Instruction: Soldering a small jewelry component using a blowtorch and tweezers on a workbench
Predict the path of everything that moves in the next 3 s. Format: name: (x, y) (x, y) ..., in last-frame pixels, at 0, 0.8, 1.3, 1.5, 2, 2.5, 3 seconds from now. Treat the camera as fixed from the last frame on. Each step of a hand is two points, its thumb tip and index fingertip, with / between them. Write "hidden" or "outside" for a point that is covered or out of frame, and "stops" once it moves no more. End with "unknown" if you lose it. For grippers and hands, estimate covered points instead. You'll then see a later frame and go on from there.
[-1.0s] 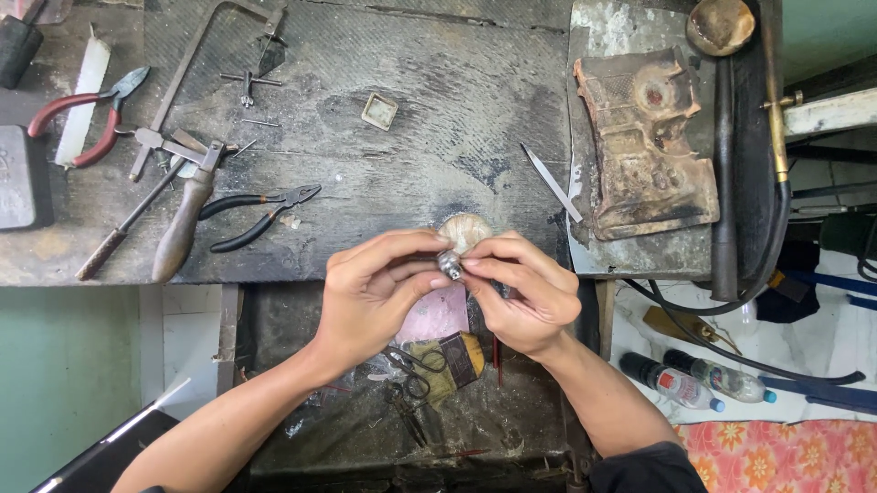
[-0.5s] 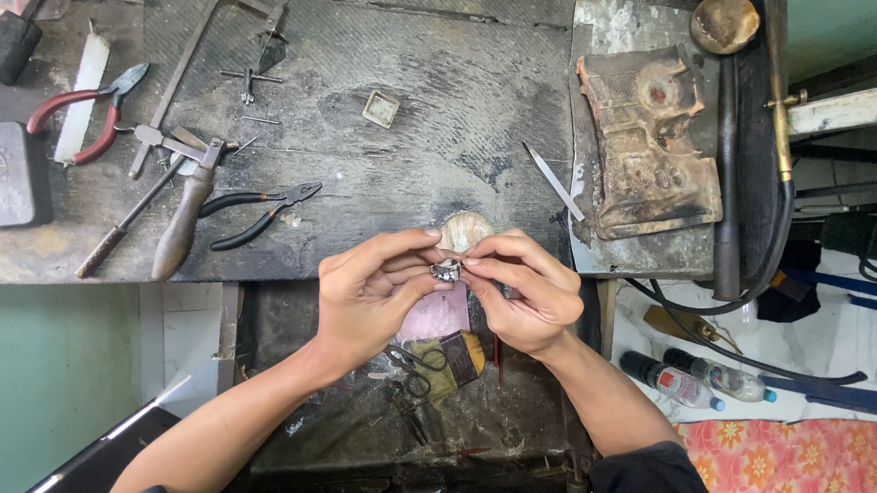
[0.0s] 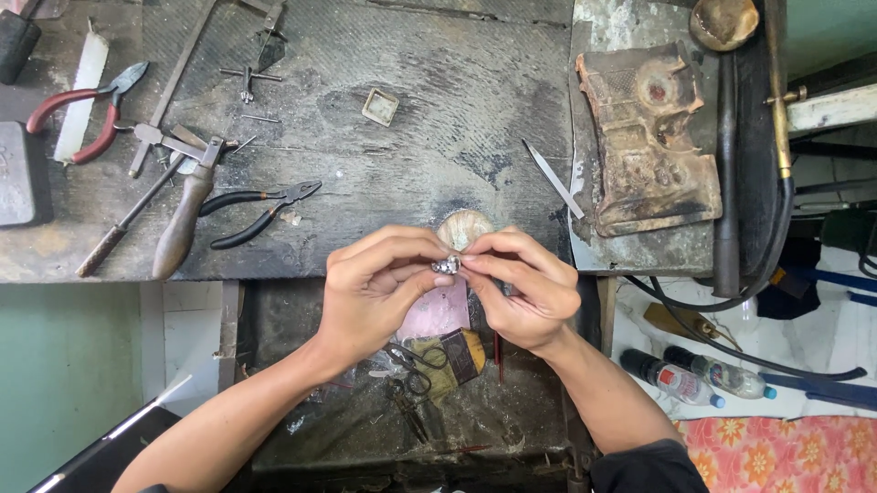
small silver ring: (445, 266) (449, 289) (451, 296) (415, 272) (398, 262) (401, 258) (349, 354)
left hand: (449, 273)/(443, 251) (468, 303)/(471, 277) (466, 311)/(459, 286) (428, 285)/(426, 256) (443, 434)/(471, 436) (414, 274)/(415, 235) (375, 360)/(373, 351)
right hand: (455, 259)/(462, 265) (551, 403)/(582, 369) (556, 420)/(579, 382) (550, 405)/(572, 366) (431, 429)/(385, 385) (482, 367)/(473, 355) (442, 287)/(441, 264)

